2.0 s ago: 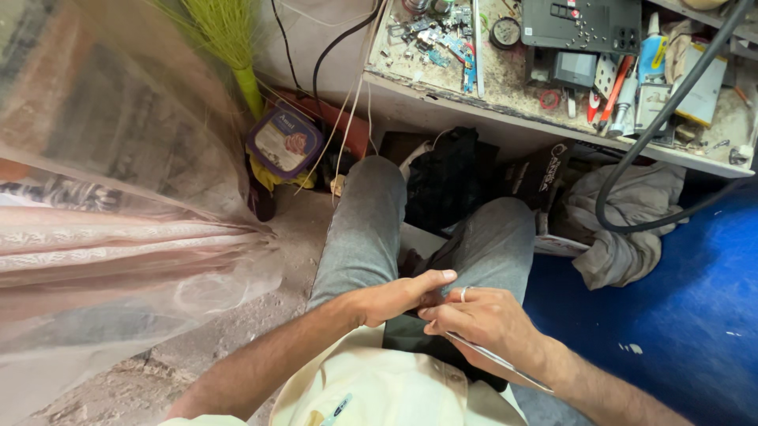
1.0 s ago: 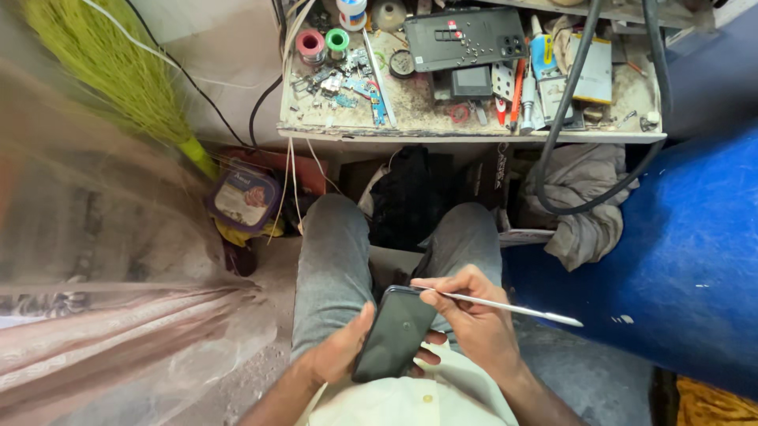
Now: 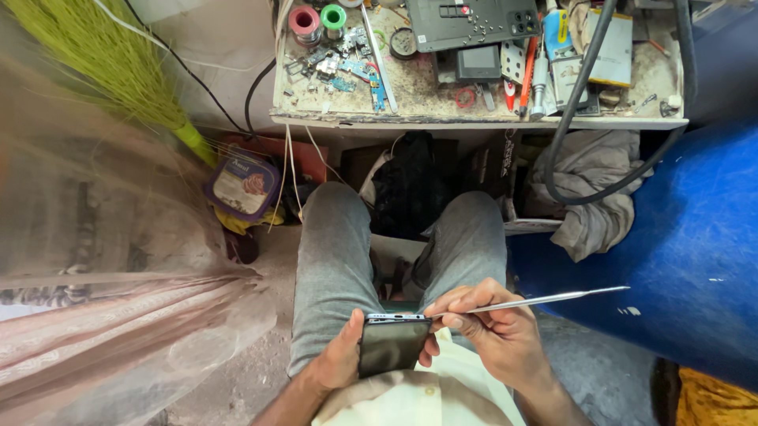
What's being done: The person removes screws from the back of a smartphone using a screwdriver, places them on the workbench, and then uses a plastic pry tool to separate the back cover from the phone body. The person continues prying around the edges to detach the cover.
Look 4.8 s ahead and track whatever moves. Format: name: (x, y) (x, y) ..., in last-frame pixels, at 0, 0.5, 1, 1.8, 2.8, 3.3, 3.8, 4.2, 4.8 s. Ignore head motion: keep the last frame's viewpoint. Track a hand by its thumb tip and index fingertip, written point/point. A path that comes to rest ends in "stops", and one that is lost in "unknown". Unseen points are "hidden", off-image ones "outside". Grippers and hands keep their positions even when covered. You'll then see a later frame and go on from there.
smartphone: (393, 343) (394, 348) (398, 353) (395, 346) (378, 334) (374, 322) (368, 312) (372, 306) (368, 283)
thin metal pry tool: (529, 302) (541, 340) (545, 366) (528, 327) (479, 312) (450, 288) (435, 293) (435, 293) (490, 290)
left hand: (353, 307)/(430, 328) (355, 331)/(431, 339) (367, 348)/(432, 340) (359, 346)/(424, 332) (339, 301)/(398, 297) (365, 301)/(377, 306) (360, 282)/(367, 295) (361, 273)/(370, 283) (353, 250)/(366, 248)
right hand: (455, 319)/(458, 313) (447, 335)/(451, 327) (447, 346)/(451, 338) (447, 330)/(453, 321) (413, 307)/(414, 304) (402, 308)/(410, 314) (401, 327)/(409, 331) (404, 329)/(414, 332) (422, 311)/(430, 313)

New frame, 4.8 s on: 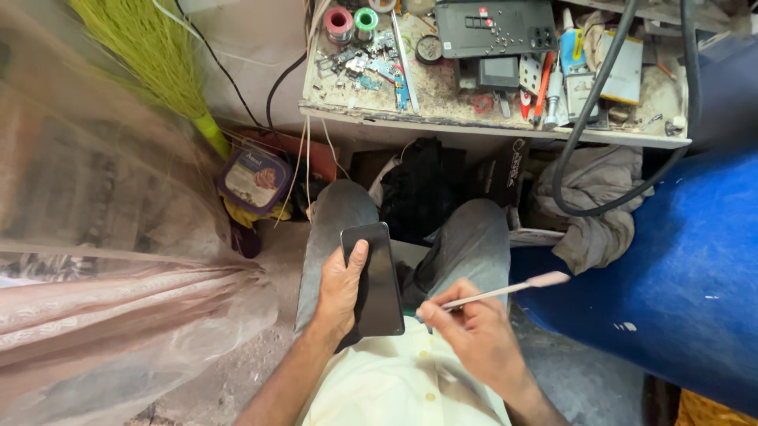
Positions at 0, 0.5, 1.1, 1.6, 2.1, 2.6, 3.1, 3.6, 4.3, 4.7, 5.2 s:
smartphone: (374, 279) (394, 302) (442, 273) (446, 290) (453, 253) (452, 260) (384, 186) (439, 255) (449, 265) stops
thin metal pry tool: (495, 292) (469, 281) (517, 283) (547, 325) (502, 353) (492, 344) (550, 269) (513, 291) (508, 314) (499, 319) (492, 317)
left hand: (362, 245)/(374, 245) (413, 288)/(405, 248) (434, 307)/(453, 222) (439, 332)/(506, 274) (490, 296)/(432, 219) (479, 295)/(442, 214) (419, 226)/(349, 156) (453, 291)/(408, 223) (463, 300)/(422, 234) (469, 296)/(423, 235) (472, 295)/(421, 235)
right hand: (427, 308)/(434, 311) (426, 263)/(411, 249) (477, 285)/(451, 243) (497, 302)/(478, 278) (456, 325)/(474, 290) (447, 341)/(462, 312) (487, 230)/(475, 201) (481, 261)/(481, 255) (477, 279)/(482, 270) stops

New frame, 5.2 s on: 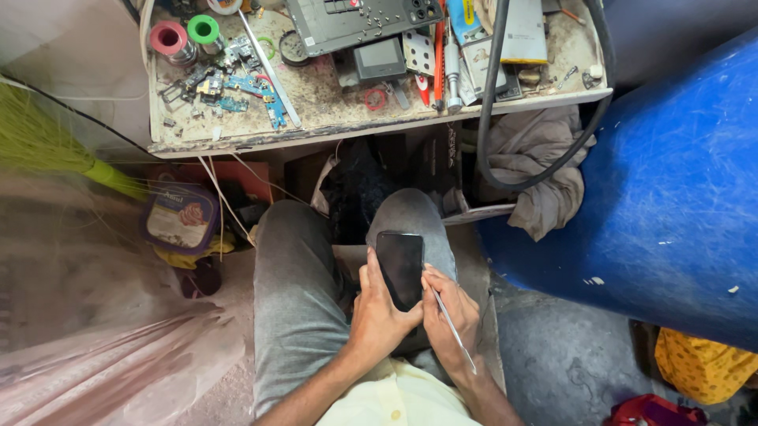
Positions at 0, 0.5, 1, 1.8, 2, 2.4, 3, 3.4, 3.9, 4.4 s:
thin metal pry tool: (450, 322) (471, 320) (456, 322) (453, 315) (459, 307) (464, 294) (486, 294) (479, 298) (489, 283) (486, 300)
left hand: (428, 301)/(366, 247) (423, 305)/(368, 247) (430, 300)/(369, 245) (426, 303)/(370, 246) (427, 304)/(368, 247) (423, 310)/(367, 250) (425, 311)/(369, 251) (425, 311)/(369, 251) (414, 313)/(374, 243) (409, 317)/(380, 241)
right hand: (428, 283)/(431, 275) (431, 284)/(436, 276) (428, 286)/(431, 279) (425, 276)/(428, 269) (425, 270)/(429, 266) (430, 257)/(434, 254) (440, 270)/(440, 265) (437, 270)/(438, 264) (441, 262)/(442, 258) (442, 271)/(446, 267)

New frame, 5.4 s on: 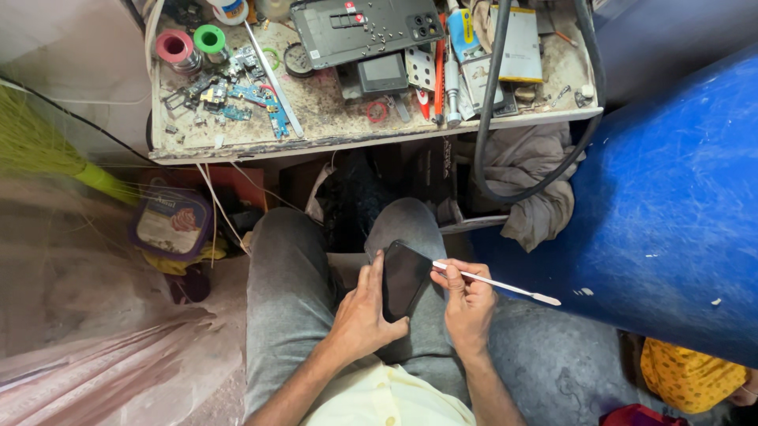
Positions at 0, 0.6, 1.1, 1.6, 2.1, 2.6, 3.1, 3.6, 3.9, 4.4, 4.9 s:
smartphone: (404, 280) (403, 282) (405, 287) (408, 290) (405, 288) (382, 300) (371, 289) (367, 304) (340, 311) (274, 312) (259, 300)
black phone back cover: hidden hidden hidden hidden hidden (413, 297) (424, 300) (441, 302) (460, 249) (381, 39) (369, 31)
thin metal pry tool: (496, 284) (492, 274) (492, 286) (476, 276) (498, 301) (504, 308) (521, 310) (546, 320) (596, 274) (493, 69) (439, 49)
left hand: (405, 322)/(374, 248) (410, 324)/(373, 253) (418, 326)/(374, 261) (419, 329)/(373, 260) (410, 331)/(373, 255) (381, 319)/(396, 259) (349, 297)/(386, 281) (342, 315)/(390, 263) (311, 323)/(358, 255) (237, 333)/(288, 248) (224, 319)/(271, 235)
right hand: (452, 266)/(449, 264) (445, 261)/(444, 259) (446, 266)/(446, 264) (437, 259)/(436, 257) (458, 265)/(450, 256) (447, 272)/(447, 260) (456, 269)/(456, 255) (477, 268)/(477, 254) (507, 209)/(510, 191) (451, 32)/(476, 26) (427, 23)/(463, 17)

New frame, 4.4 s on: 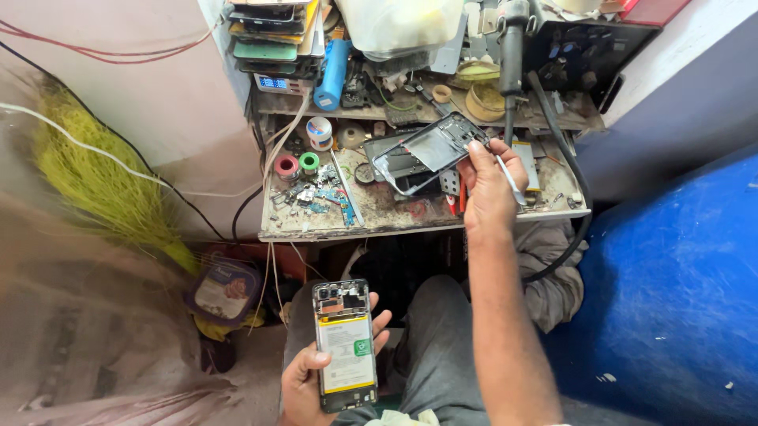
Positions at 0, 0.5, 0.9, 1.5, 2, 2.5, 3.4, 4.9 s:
smartphone: (346, 344) (335, 334) (344, 317) (343, 310) (357, 293) (354, 295) (344, 293) (316, 293)
thin metal pry tool: (509, 180) (474, 165) (480, 168) (571, 167) (536, 176) stops
metal tweezers: (347, 188) (347, 188) (347, 188) (347, 188) (347, 188) (347, 188) (347, 188) (387, 260)
left hand: (322, 357)/(355, 295) (313, 345)/(343, 285) (320, 328)/(354, 268) (316, 318)/(345, 260) (330, 296)/(361, 244) (328, 297)/(359, 246) (322, 298)/(343, 242) (292, 296)/(315, 241)
right hand: (475, 146)/(492, 143) (457, 139)/(483, 135) (470, 141)/(485, 129) (561, 189)/(568, 214) (532, 205)/(542, 209) (398, 347)/(395, 321) (411, 302)/(409, 291) (406, 276)/(406, 280)

